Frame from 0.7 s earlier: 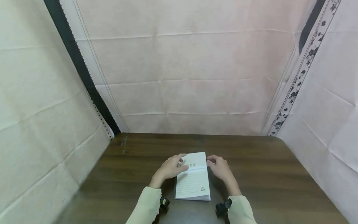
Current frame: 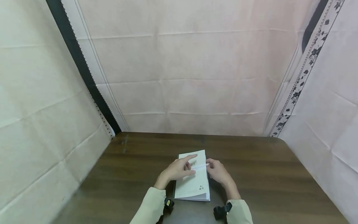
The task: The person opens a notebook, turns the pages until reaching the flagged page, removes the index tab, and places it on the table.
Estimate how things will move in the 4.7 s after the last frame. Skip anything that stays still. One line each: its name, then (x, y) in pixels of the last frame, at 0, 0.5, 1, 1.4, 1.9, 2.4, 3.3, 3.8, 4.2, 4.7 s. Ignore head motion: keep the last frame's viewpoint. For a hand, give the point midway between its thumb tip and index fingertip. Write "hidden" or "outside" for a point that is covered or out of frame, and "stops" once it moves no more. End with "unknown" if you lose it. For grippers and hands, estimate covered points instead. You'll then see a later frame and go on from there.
white notebook: (192, 176) (192, 175) (191, 176) (192, 174) (182, 173) (176, 173) (174, 176) (175, 175) (177, 174) (177, 173)
left hand: (195, 165) (201, 167) (194, 160) (183, 154) (164, 151) (153, 157) (148, 174) (161, 174) (177, 171) (195, 178)
right hand: (203, 165) (196, 165) (199, 171) (202, 173) stops

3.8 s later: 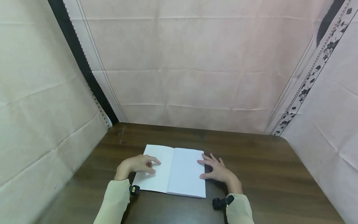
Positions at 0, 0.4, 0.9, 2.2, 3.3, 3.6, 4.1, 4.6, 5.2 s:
left hand: (157, 169) (173, 167) (192, 175) (191, 168) (196, 186) (195, 183) (191, 165) (173, 159) (151, 166)

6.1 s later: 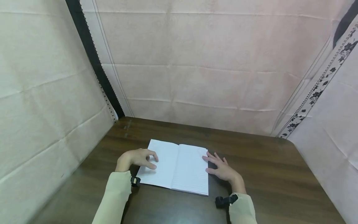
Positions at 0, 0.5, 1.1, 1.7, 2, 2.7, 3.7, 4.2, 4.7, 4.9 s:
left hand: (156, 166) (176, 169) (194, 184) (195, 184) (197, 169) (178, 163) (148, 172) (146, 176) (150, 171) (158, 168)

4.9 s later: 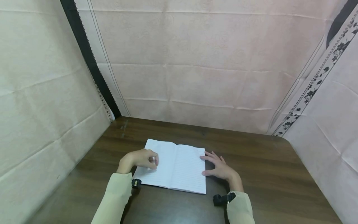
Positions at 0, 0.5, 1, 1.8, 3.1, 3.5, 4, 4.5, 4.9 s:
white notebook: (172, 166) (173, 166) (172, 166) (173, 167) (184, 167) stops
left hand: (155, 167) (173, 176) (188, 185) (193, 186) (196, 159) (184, 157) (165, 166) (157, 174) (156, 171)

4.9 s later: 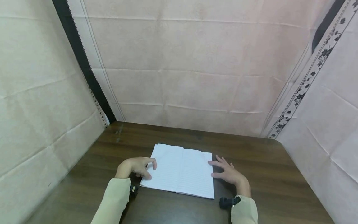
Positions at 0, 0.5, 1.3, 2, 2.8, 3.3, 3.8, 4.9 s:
left hand: (152, 175) (167, 175) (192, 187) (197, 189) (193, 159) (181, 154) (166, 163) (162, 166)

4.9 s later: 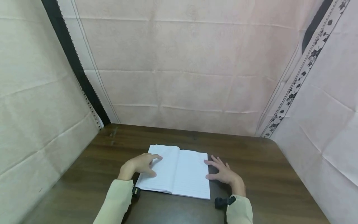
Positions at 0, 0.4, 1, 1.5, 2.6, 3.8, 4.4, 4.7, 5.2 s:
left hand: (158, 168) (174, 175) (192, 190) (200, 190) (203, 179) (173, 157) (159, 170) (157, 173) (158, 170)
right hand: (204, 169) (204, 168) (204, 169) (207, 169) (214, 164) (208, 168) (207, 168) unknown

